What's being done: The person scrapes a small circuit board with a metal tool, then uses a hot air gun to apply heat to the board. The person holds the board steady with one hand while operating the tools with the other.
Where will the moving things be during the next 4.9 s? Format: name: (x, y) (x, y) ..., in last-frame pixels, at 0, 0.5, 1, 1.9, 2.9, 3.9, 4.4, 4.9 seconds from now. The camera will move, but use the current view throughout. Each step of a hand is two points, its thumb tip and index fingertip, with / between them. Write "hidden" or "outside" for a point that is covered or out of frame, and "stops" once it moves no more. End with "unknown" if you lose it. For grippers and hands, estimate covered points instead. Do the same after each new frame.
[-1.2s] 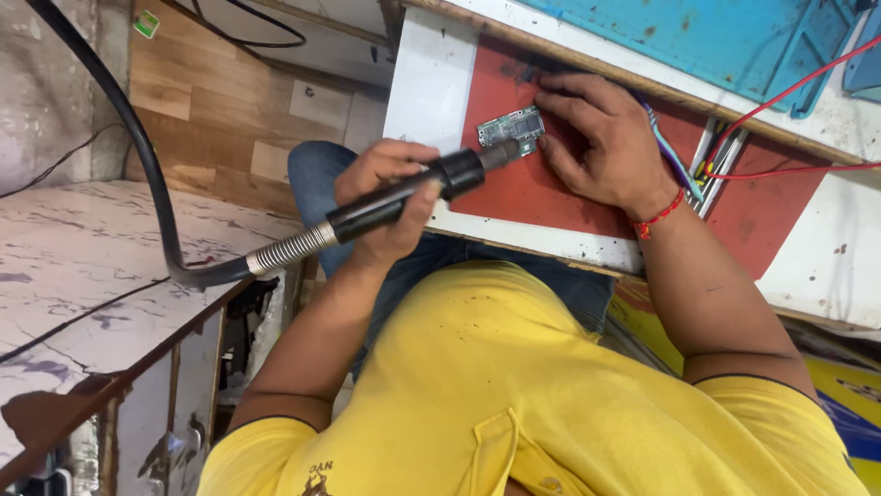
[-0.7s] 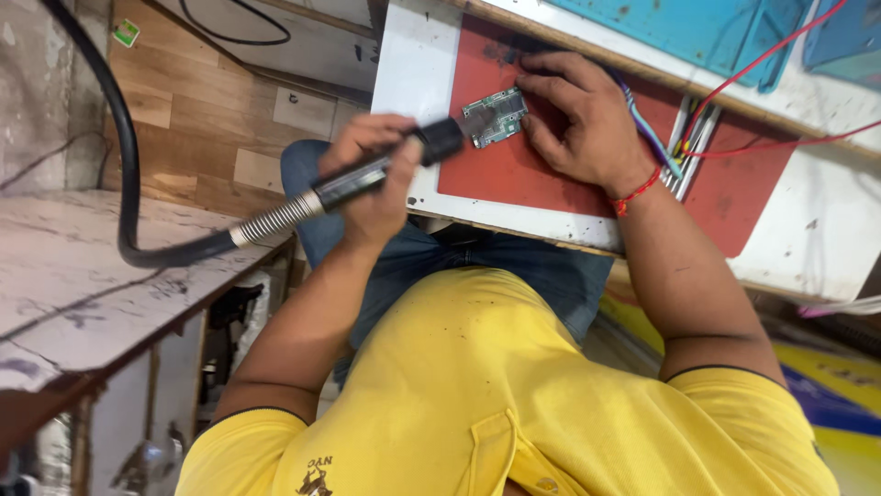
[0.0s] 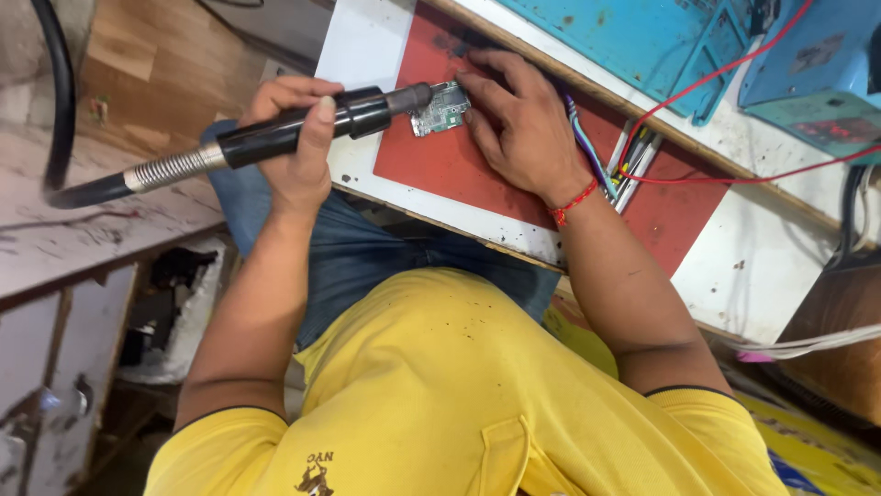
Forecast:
black hot air gun: (300, 131) (320, 145) (294, 140) (297, 143) (303, 146) (309, 149) (293, 142) (289, 140)
small green circuit board: (440, 109) (442, 103) (427, 119) (429, 118) (440, 124) (450, 125) stops
left hand: (339, 116)/(322, 114) (339, 116)/(323, 116) (326, 121)/(311, 123) (332, 128)/(321, 123) (329, 130)/(319, 130) (337, 134)/(324, 130) (328, 127)/(318, 126) (324, 126)/(315, 128)
right hand: (472, 116)/(463, 73) (475, 116)/(470, 76) (463, 127)/(454, 89) (463, 126)/(453, 87) (470, 147)/(460, 106) (481, 135)/(466, 98) stops

